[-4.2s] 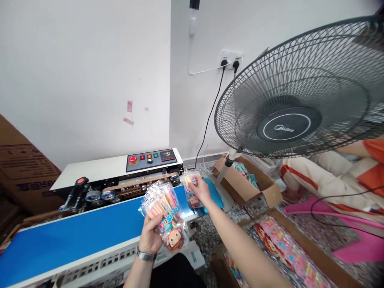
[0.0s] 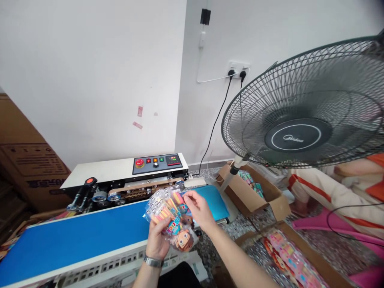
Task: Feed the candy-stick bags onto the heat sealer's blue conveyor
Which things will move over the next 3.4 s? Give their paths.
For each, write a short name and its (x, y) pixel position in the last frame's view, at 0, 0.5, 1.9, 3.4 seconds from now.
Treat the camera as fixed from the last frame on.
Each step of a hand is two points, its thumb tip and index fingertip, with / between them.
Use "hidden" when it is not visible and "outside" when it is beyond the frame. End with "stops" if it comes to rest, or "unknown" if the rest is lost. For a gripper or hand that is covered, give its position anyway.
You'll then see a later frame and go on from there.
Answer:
bunch of candy-stick bags: (170, 218) (168, 217) hidden outside
pink candy-stick bag: (151, 203) (112, 215) hidden hidden
pink and orange candy-stick bag: hidden (191, 197) (21, 261) (185, 224)
right hand: (187, 196)/(184, 197) (194, 187)/(192, 187) (25, 275)/(23, 275) (182, 222)/(187, 214)

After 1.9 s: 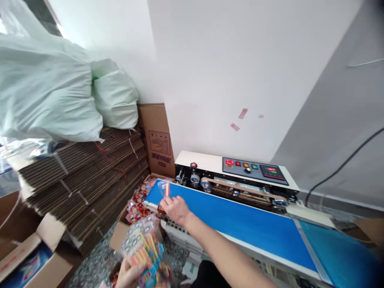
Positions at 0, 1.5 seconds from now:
pink and orange candy-stick bag: (164, 197) (302, 259)
right hand: (166, 206)/(164, 205) (300, 255)/(302, 249)

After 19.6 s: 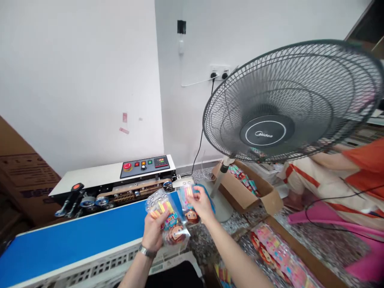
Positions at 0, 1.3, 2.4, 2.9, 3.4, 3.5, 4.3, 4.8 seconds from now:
multicolored candy-stick bag: (189, 204) (94, 219) hidden hidden hidden hidden hidden hidden
multicolored candy-stick bag: hidden (169, 216) (179, 201) (147, 208) (95, 220) (95, 220) hidden hidden
pastel candy-stick bag: hidden hidden hidden hidden (184, 199) (184, 198) (119, 215) (119, 215)
left hand: (170, 211)/(169, 206) (174, 216)/(173, 204) (162, 210)/(161, 202) (162, 214)/(161, 204) (162, 213)/(161, 205) (161, 213)/(160, 205) (166, 216)/(165, 206) (166, 219)/(165, 208)
right hand: (188, 196)/(192, 190) (181, 208)/(177, 195) (186, 191)/(186, 188) (171, 197)/(170, 196) (187, 187)/(185, 190) (186, 186)/(185, 189) (171, 197)/(168, 189) (172, 201)/(167, 197)

